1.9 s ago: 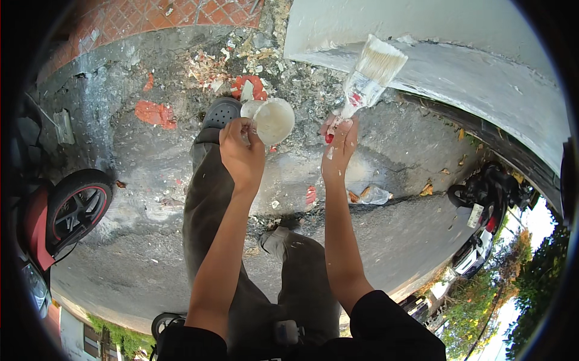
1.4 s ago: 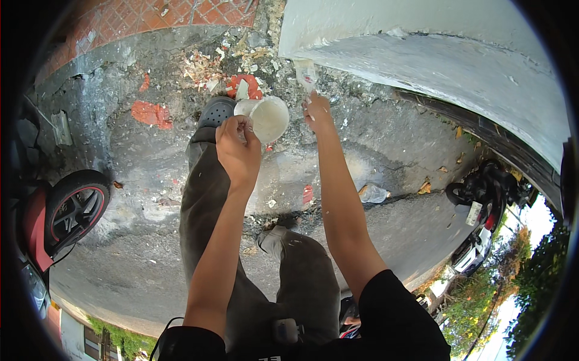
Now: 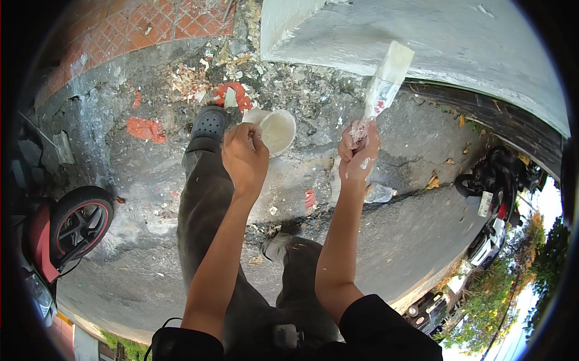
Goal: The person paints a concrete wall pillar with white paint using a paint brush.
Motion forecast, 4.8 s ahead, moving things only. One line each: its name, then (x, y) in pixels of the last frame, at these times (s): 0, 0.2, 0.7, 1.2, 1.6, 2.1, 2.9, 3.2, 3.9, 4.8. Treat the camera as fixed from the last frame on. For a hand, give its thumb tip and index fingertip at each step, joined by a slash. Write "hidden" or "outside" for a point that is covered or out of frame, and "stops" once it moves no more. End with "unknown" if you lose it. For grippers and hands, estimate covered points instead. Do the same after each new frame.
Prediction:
paint brush with white-stained handle: (382, 91) (387, 74) (337, 76) (356, 149) (326, 139) (332, 134) (398, 76) (366, 95) (354, 81) (351, 84)
small white plastic paint pail: (273, 131) (282, 133) (312, 126) (306, 127) (298, 119) (293, 115) (294, 110) (290, 110) (291, 124) (286, 127)
left hand: (255, 137)/(256, 132) (263, 134)/(263, 132) (294, 122)/(297, 116) (292, 118)/(294, 115) (283, 114)/(282, 111) (280, 110)/(279, 107) (280, 103)/(278, 102) (276, 104)/(273, 102) (275, 115)/(274, 114) (273, 119)/(269, 118)
right hand: (375, 121)/(355, 122) (374, 93)/(362, 99) (337, 90)/(331, 102) (366, 175)/(362, 182) (331, 157)/(329, 154) (340, 150)/(338, 158) (396, 105)/(378, 109) (367, 119)/(354, 130) (353, 98)/(350, 108) (351, 95)/(344, 106)

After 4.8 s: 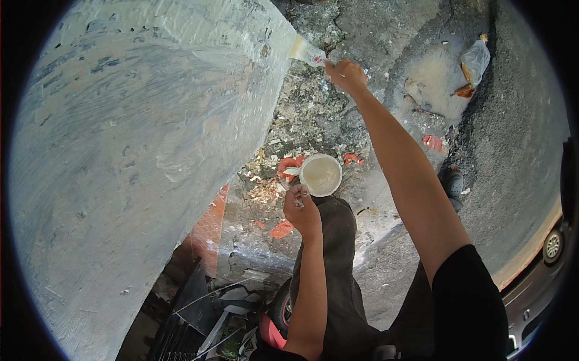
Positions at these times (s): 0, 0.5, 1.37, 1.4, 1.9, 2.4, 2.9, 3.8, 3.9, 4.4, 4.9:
paint brush with white-stained handle: (311, 55) (321, 60) (296, 70) (284, 78) (278, 105) (306, 112) (321, 175) (307, 88) (322, 91) (319, 71) (303, 51)
small white plastic paint pail: (320, 174) (323, 174) (338, 175) (325, 180) (326, 181) (322, 182) (316, 177) (318, 175) (320, 175) (328, 171) (324, 172)
right hand: (324, 63)/(341, 67) (333, 73)/(347, 79) (307, 88)/(325, 94) (302, 94)/(320, 99) (299, 125)/(315, 126) (332, 124)/(347, 132) (333, 176)/(338, 170) (339, 107)/(328, 100) (346, 110)/(336, 102) (327, 79)/(340, 81) (321, 57)/(329, 56)

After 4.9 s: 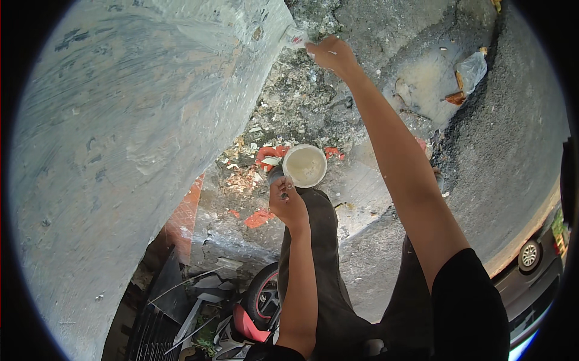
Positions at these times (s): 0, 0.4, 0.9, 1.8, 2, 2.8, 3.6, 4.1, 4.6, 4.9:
paint brush with white-stained handle: (295, 39) (288, 40) (297, 56) (275, 27) outside (130, 30) (151, 209) (135, 165) hidden hidden
small white plastic paint pail: (304, 166) (307, 170) (285, 197) (241, 309) (235, 329) (236, 357) outside outside outside outside
left hand: (288, 180)/(287, 179) (291, 182)/(289, 181) (268, 214)/(266, 212) (226, 327)/(225, 323) (221, 343)/(220, 340) outside outside outside outside outside
right hand: (314, 47)/(322, 47) (302, 57)/(318, 61) (313, 70)/(327, 71) (299, 42)/(323, 53) (315, 28)/(378, 129) (184, 65)/(331, 111) (270, 246)/(311, 259) (183, 192)/(245, 191) unknown

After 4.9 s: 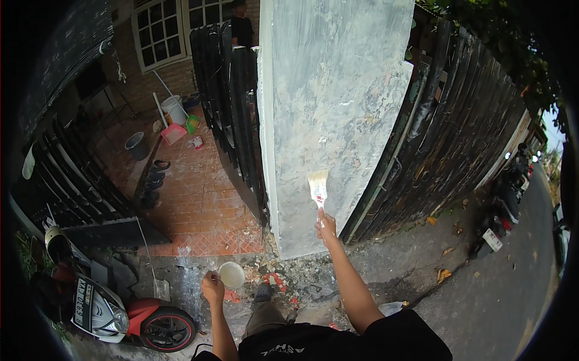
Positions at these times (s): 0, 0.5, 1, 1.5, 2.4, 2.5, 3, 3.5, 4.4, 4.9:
paint brush with white-stained handle: (318, 190) (391, 113) (368, 169) (381, 132) (366, 277) (370, 279) (376, 285) (374, 280) (382, 239) (418, 116)
small white plastic paint pail: (231, 275) (216, 269) (240, 255) (300, 256) (353, 267) (356, 272) (371, 282) (366, 274) (365, 222) (329, 232)
left hand: (216, 280)/(216, 277) (202, 272)/(202, 269) (221, 255)/(223, 252) (286, 247)/(288, 244) (343, 258)/(345, 256) (346, 264)/(348, 261) (363, 274)/(366, 271) (357, 264)/(360, 261) (348, 211)/(352, 209) (315, 224)/(317, 221)
right hand: (320, 207)/(319, 220) (396, 137)/(393, 154) (375, 183)/(375, 197) (387, 149)/(385, 162) (380, 281)/(387, 282) (386, 282)/(392, 283) (381, 290)/(386, 291) (385, 290)/(392, 293) (395, 263)/(387, 265) (423, 139)/(414, 144)

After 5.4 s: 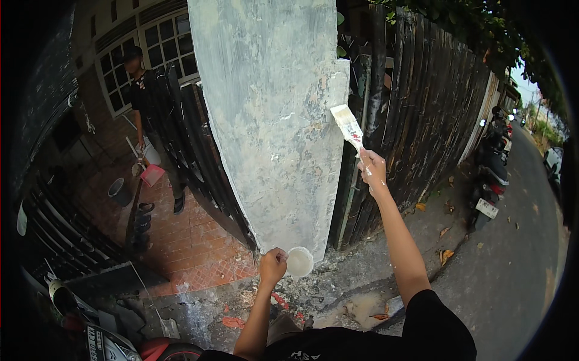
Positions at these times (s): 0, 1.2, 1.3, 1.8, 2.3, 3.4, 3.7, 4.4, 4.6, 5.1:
paint brush with white-stained handle: hidden (339, 179) (343, 187) (341, 127) (359, 157) (346, 93) (340, 195) (372, 92) (347, 92) (347, 171)
small white plastic paint pail: (299, 262) (300, 274) (297, 275) (297, 280) (291, 282) (296, 279) (297, 279) (299, 284) (292, 287) (287, 286)
left hand: (283, 258)/(284, 255) (286, 268)/(286, 266) (280, 271)/(282, 268) (279, 277)/(282, 273) (275, 278)/(277, 275) (278, 277)/(280, 272) (279, 276)/(282, 273) (279, 281)/(283, 277) (276, 284)/(277, 281) (271, 284)/(273, 280)

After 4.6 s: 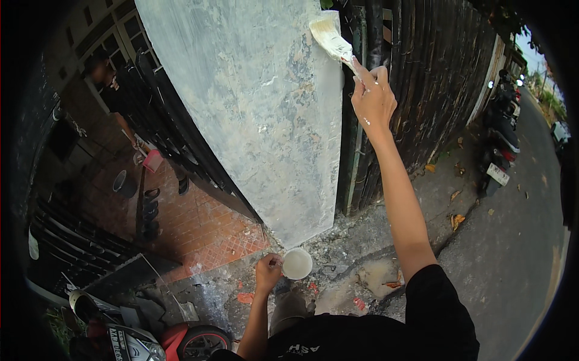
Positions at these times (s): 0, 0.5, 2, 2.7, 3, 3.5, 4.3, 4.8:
paint brush with white-stained handle: (336, 46) (345, 135) (308, 152) (337, 80) (357, 118) (332, 156) (343, 153) (340, 205)
small white plastic paint pail: (296, 264) (291, 263) (302, 269) (295, 268) (297, 272) (298, 272) (282, 279) (268, 273)
left hand: (279, 262)/(280, 259) (274, 262)/(276, 259) (287, 269)/(288, 267) (279, 267)/(278, 266) (281, 270)/(280, 268) (281, 270)/(281, 266) (265, 276)/(264, 273) (253, 271)/(251, 269)
right hand: (361, 81)/(356, 63) (366, 163)/(362, 148) (321, 177)/(322, 164) (349, 105)/(353, 95) (374, 137)/(376, 123) (340, 176)/(343, 165) (351, 180)/(355, 170) (344, 218)/(345, 212)

